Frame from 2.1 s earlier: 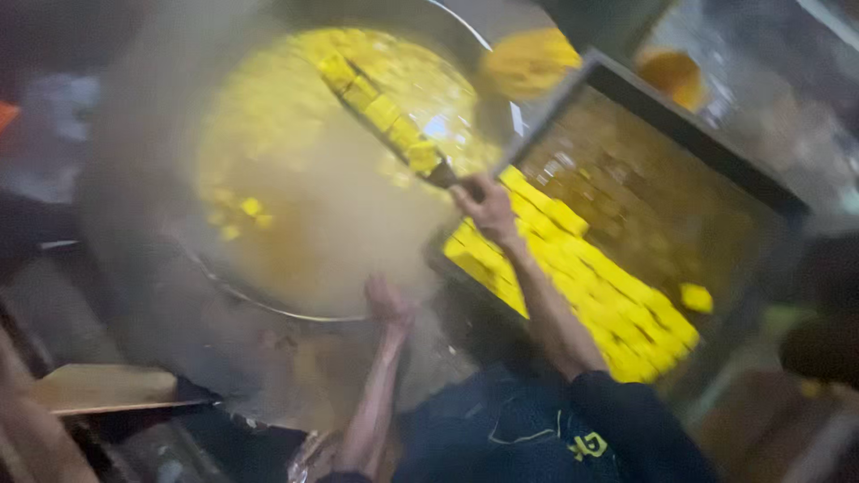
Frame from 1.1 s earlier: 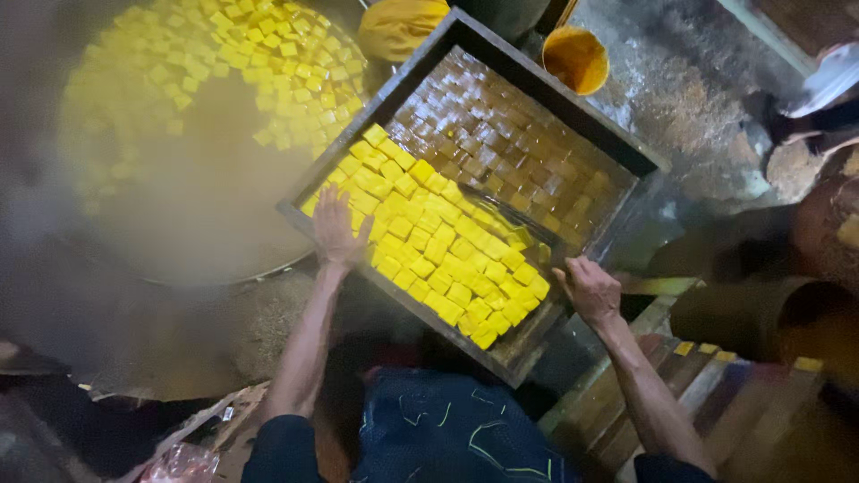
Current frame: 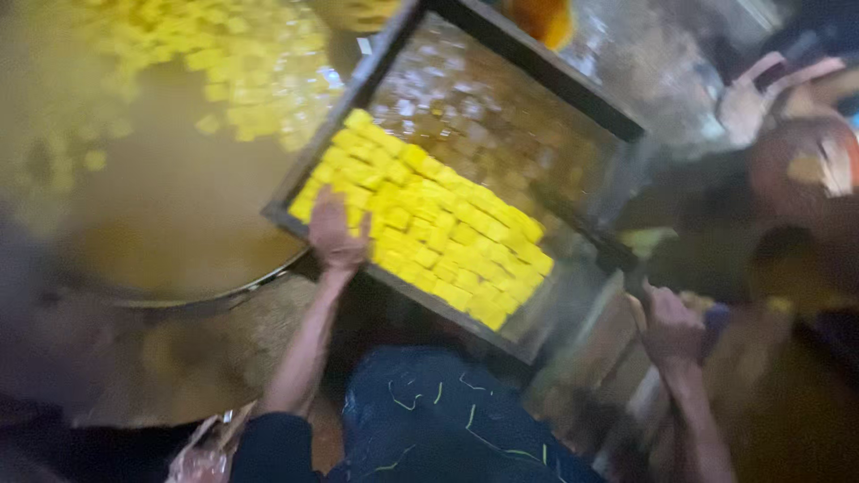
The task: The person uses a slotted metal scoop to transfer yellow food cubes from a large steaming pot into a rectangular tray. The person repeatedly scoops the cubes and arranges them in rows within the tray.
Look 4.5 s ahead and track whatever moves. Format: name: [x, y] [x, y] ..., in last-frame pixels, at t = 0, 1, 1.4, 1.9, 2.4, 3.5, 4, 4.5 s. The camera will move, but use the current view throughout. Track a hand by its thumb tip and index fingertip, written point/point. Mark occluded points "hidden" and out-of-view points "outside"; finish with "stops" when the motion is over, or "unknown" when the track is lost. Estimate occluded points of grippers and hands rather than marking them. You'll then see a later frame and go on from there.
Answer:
slotted metal scoop: [585, 228] [149, 152] [187, 76] [572, 259] [589, 258] [200, 154] [135, 173] [156, 148]
yellow tofu cube: hidden [108, 118] [150, 20] [572, 216] hidden hidden hidden hidden
left hand: [370, 213]/[342, 192] [220, 269]/[199, 263] [224, 249]/[205, 242] [367, 213]/[344, 184] [537, 239]/[541, 212] [167, 284]/[139, 281] unknown
right hand: [632, 297]/[646, 285] [183, 181]/[199, 186] [255, 150]/[263, 151] [583, 324]/[595, 327] [602, 320]/[614, 318] [279, 221]/[285, 221] [186, 197]/[202, 197] [203, 165]/[222, 170]

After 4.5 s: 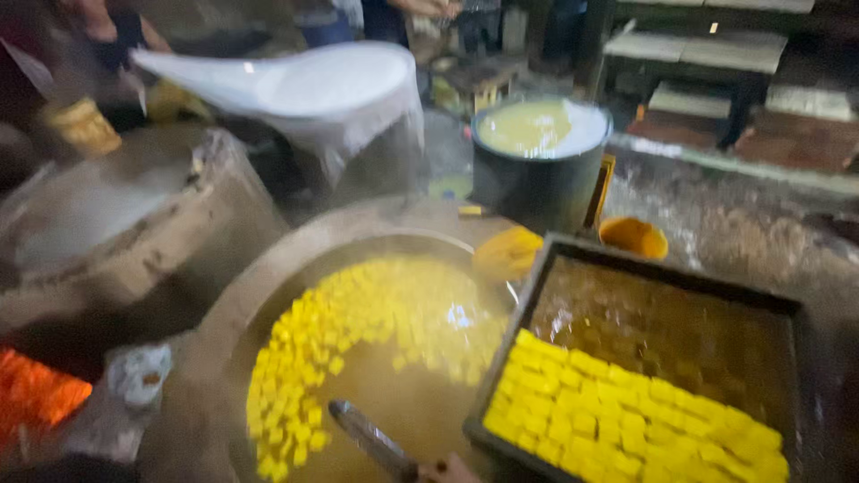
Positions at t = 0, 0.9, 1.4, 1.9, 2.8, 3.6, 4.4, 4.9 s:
slotted metal scoop: [372, 439] outside [327, 476] [321, 442] [378, 375] [329, 420] [282, 444] [397, 385]
row of yellow tofu cubes: hidden hidden hidden [312, 420] [381, 372] [344, 422] [279, 442] [390, 375]
right hand: [406, 453]/[416, 455] outside outside [349, 469]/[358, 468] [389, 385]/[407, 390] [366, 430]/[378, 432] [314, 452]/[323, 456] [452, 410]/[457, 411]

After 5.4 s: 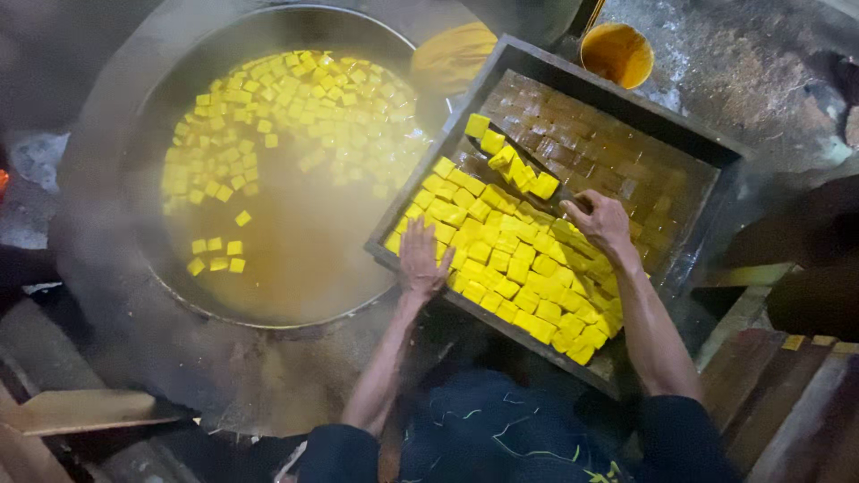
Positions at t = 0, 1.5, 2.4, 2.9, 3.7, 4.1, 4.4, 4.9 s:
slotted metal scoop: [521, 172] [580, 206] [385, 130] [269, 260] [240, 216] [285, 172] [242, 162] [211, 135]
row of yellow tofu cubes: [511, 158] [514, 195] hidden hidden hidden hidden hidden hidden
row of yellow tofu cubes: hidden hidden hidden hidden [239, 205] [302, 173] [246, 156] [211, 125]
left hand: [455, 250]/[434, 225] [473, 177]/[483, 158] [282, 328]/[260, 322] [277, 325]/[263, 323] [282, 331]/[268, 325] [287, 329]/[273, 326] [298, 333]/[280, 328] [281, 319]/[265, 312]
right hand: [563, 204]/[574, 200] [612, 257]/[627, 252] [447, 213]/[449, 207] [306, 275]/[322, 283] [275, 236]/[288, 243] [306, 187]/[329, 186] [273, 175]/[290, 178] [281, 167]/[292, 172]

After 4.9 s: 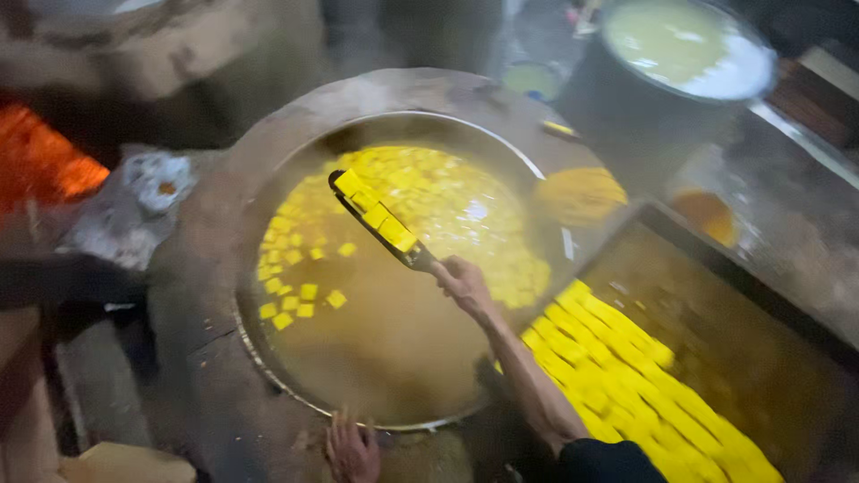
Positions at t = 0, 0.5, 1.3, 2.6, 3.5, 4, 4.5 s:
slotted metal scoop: [383, 224] [730, 387] [836, 472] [381, 292] [807, 479] outside outside
row of yellow tofu cubes: [374, 211] [708, 362] [735, 430] hidden hidden hidden hidden
yellow tofu cube: hidden hidden hidden [359, 268] [824, 435] [746, 438] hidden
left hand: [372, 418]/[354, 404] [606, 435]/[592, 401] [607, 436]/[589, 405] [427, 431]/[404, 418] [478, 395]/[466, 381] [728, 448]/[736, 426] [731, 422]/[762, 414]
right hand: [437, 270]/[439, 275] [789, 462]/[793, 457] outside [398, 319]/[406, 322] outside outside outside

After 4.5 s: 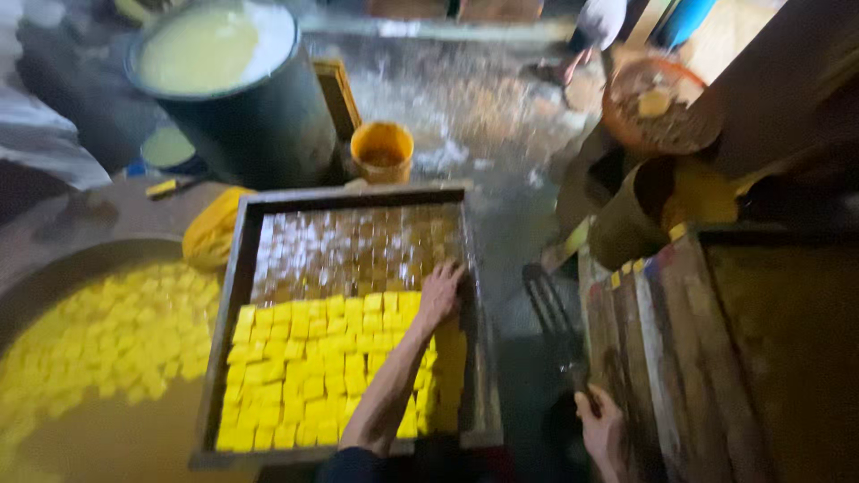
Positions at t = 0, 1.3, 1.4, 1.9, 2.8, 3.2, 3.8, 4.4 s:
slotted metal scoop: [553, 326] [463, 273] [439, 277] [227, 372] outside [103, 440] [111, 383] [109, 372]
row of yellow tofu cubes: hidden hidden hidden hidden outside [116, 435] [96, 384] [99, 363]
left hand: [452, 289]/[460, 266] [232, 465]/[248, 457] outside outside outside outside outside outside
right hand: [577, 391]/[587, 383] [499, 337]/[503, 340] [475, 344]/[482, 344] [297, 409]/[308, 410] outside/[135, 480] [157, 444]/[173, 444] [137, 386]/[163, 376] [187, 371]/[204, 366]

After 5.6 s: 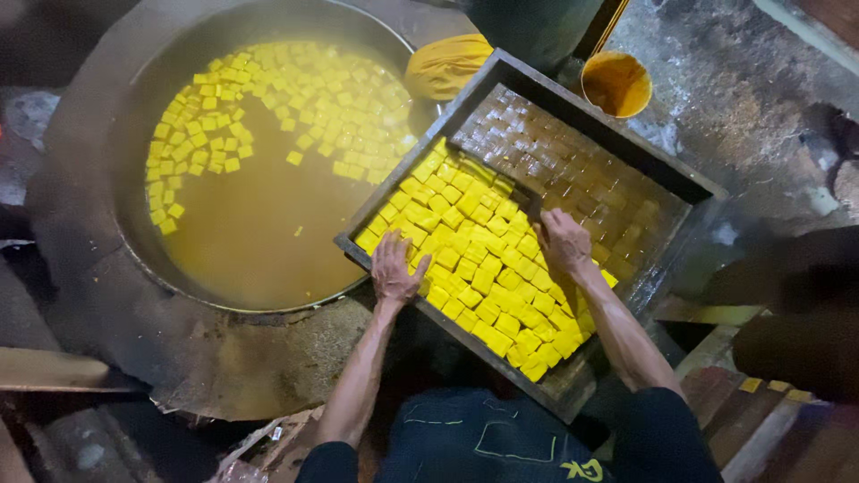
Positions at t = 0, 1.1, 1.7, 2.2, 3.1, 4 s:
slotted metal scoop: [495, 177] [261, 174] [226, 182] [253, 169] [283, 131] [214, 148]
row of yellow tofu cubes: hidden hidden [218, 173] [253, 169] [278, 128] [205, 144]
left hand: [428, 258]/[407, 239] [274, 294]/[247, 291] [278, 292]/[256, 289] [272, 295]/[245, 289] [266, 292]/[233, 286] [273, 294]/[243, 290]
right hand: [538, 224]/[546, 215] [276, 189]/[295, 191] [259, 199]/[270, 209] [278, 194]/[290, 206] [300, 153]/[319, 152] [234, 178]/[250, 188]

